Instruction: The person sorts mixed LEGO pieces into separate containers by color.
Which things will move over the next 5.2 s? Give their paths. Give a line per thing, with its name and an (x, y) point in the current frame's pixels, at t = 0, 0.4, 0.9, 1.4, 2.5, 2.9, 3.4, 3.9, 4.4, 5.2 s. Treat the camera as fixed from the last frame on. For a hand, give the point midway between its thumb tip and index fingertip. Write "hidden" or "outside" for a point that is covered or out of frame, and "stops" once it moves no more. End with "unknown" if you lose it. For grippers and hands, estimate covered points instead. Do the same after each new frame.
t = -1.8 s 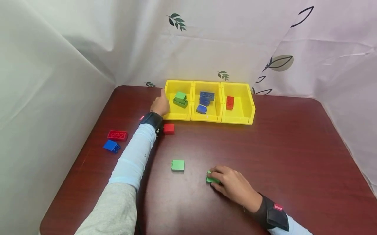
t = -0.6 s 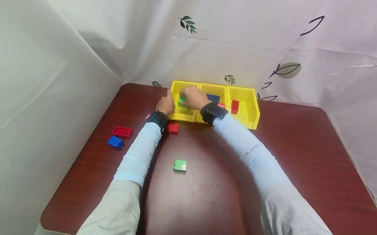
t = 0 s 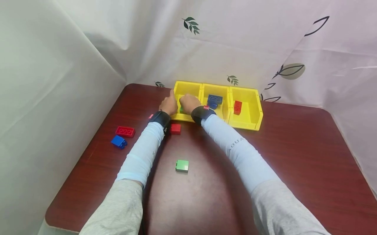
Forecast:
small green brick: (182, 166) (182, 166) (182, 166) (182, 166) (183, 165) (183, 165) (185, 133) (184, 101) stops
right hand: (183, 105) (184, 106) (183, 106) (180, 138) (183, 169) (183, 169) (183, 135) (185, 102) stops

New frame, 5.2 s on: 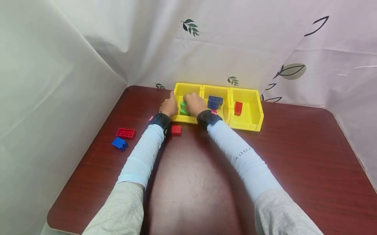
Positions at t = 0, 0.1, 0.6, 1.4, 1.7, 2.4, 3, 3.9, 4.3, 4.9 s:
small red brick: (176, 131) (176, 131) (176, 131) (176, 131) (176, 131) (176, 131) (177, 131) (180, 132) (185, 128) (229, 101)
left hand: (175, 98) (175, 98) (175, 97) (176, 97) (175, 97) (176, 96) (182, 133) (185, 136) (189, 132) (236, 103)
right hand: (186, 105) (186, 104) (185, 109) (234, 132) (265, 115) (259, 119) (259, 113) stops

